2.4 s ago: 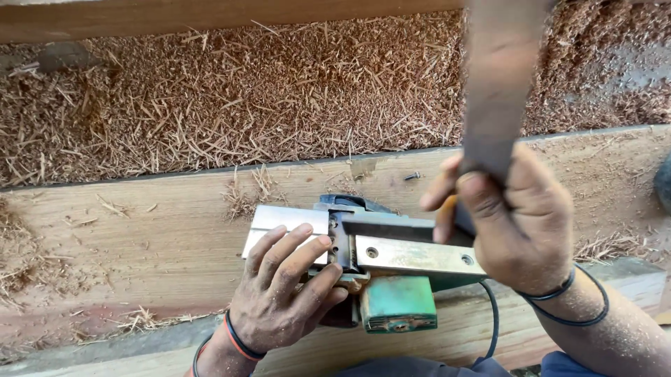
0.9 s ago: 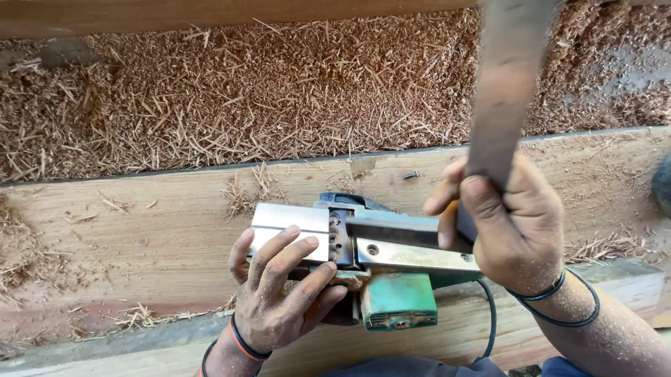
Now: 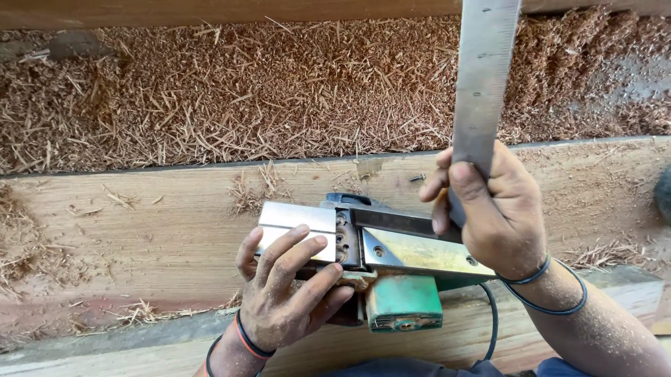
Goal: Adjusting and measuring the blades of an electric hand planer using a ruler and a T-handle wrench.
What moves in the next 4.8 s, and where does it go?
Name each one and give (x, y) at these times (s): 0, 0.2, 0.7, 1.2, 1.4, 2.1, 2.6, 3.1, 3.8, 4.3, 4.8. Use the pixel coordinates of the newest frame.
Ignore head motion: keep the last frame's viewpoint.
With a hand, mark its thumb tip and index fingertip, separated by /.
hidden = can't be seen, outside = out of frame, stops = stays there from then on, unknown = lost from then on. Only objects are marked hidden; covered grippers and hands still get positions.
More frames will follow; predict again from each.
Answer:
steel try square with dark handle: (475, 141) (498, 157) (520, 131) (503, 81) (497, 84) stops
left hand: (347, 287)/(337, 268) (347, 287)/(337, 269) (346, 285)/(339, 265) (359, 292)/(362, 263) (360, 297)/(361, 265) (323, 281)/(325, 203) (339, 279)/(348, 189) (345, 278)/(354, 181) (343, 273)/(358, 188) (343, 275)/(351, 198) (346, 275)/(358, 188)
right hand: (463, 168)/(447, 162) (485, 187)/(466, 180) (510, 133)/(491, 135) (508, 70)/(500, 71) (494, 88)/(508, 80) (360, 299)/(351, 252) (370, 287)/(369, 233) (394, 272)/(394, 224) (393, 272)/(393, 221) (392, 274)/(391, 222) (389, 273)/(388, 223)

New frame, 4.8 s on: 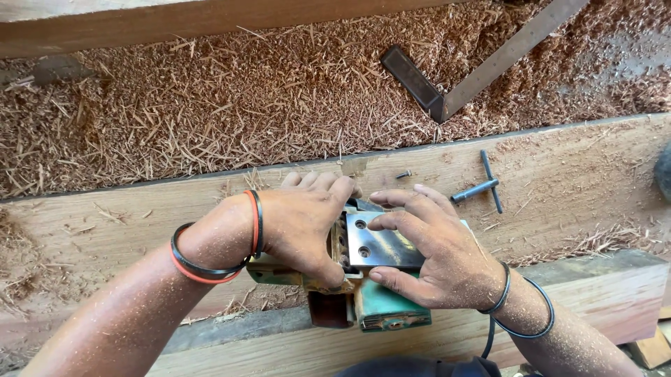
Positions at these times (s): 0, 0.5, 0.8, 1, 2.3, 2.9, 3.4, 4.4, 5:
left hand: (334, 282)/(345, 193) (333, 282)/(339, 199) (331, 284)/(338, 200) (332, 287)/(337, 202) (326, 277)/(330, 201) (322, 278)/(330, 203) (324, 276)/(327, 206) (312, 299)/(318, 277) (316, 297)/(322, 272)
right hand: (377, 278)/(372, 228) (374, 281)/(369, 230) (372, 282)/(367, 231) (371, 283)/(366, 230) (375, 281)/(369, 229) (375, 281)/(369, 229) (376, 275)/(369, 234) (335, 268)/(337, 252) (341, 250)/(332, 243)

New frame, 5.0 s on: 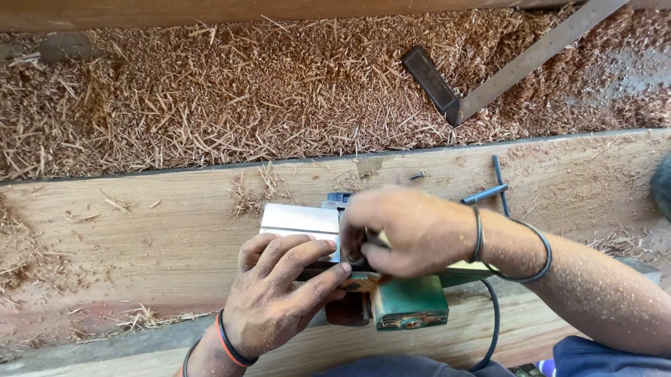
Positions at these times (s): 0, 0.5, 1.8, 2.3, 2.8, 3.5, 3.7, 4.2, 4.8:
left hand: (337, 293)/(346, 268) (335, 294)/(350, 269) (336, 293)/(347, 271) (336, 297)/(348, 269) (337, 298)/(347, 273) (334, 314)/(355, 274) (335, 308)/(357, 273) (339, 300)/(352, 276) (342, 299)/(351, 276)
right hand: (363, 247)/(354, 239) (352, 219)/(359, 211) (357, 220)/(353, 207) (411, 261)/(405, 222) (411, 279)/(404, 219) (411, 285)/(403, 239) (412, 289)/(400, 250) stops

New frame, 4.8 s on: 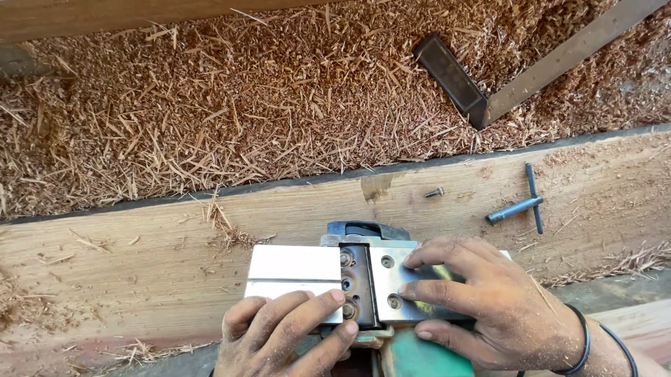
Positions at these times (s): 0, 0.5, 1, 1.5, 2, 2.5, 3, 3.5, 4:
left hand: (341, 347)/(349, 325) (338, 346)/(353, 325) (337, 355)/(359, 324) (334, 352)/(364, 322) (324, 355)/(362, 325) (336, 338)/(318, 317) (337, 332)/(321, 311) stops
right hand: (423, 338)/(407, 293) (422, 338)/(407, 293) (422, 336)/(406, 292) (420, 335)/(404, 291) (349, 257)/(360, 244) (347, 254)/(360, 242) (347, 248)/(359, 237) (350, 244)/(345, 232) (352, 245)/(352, 237)

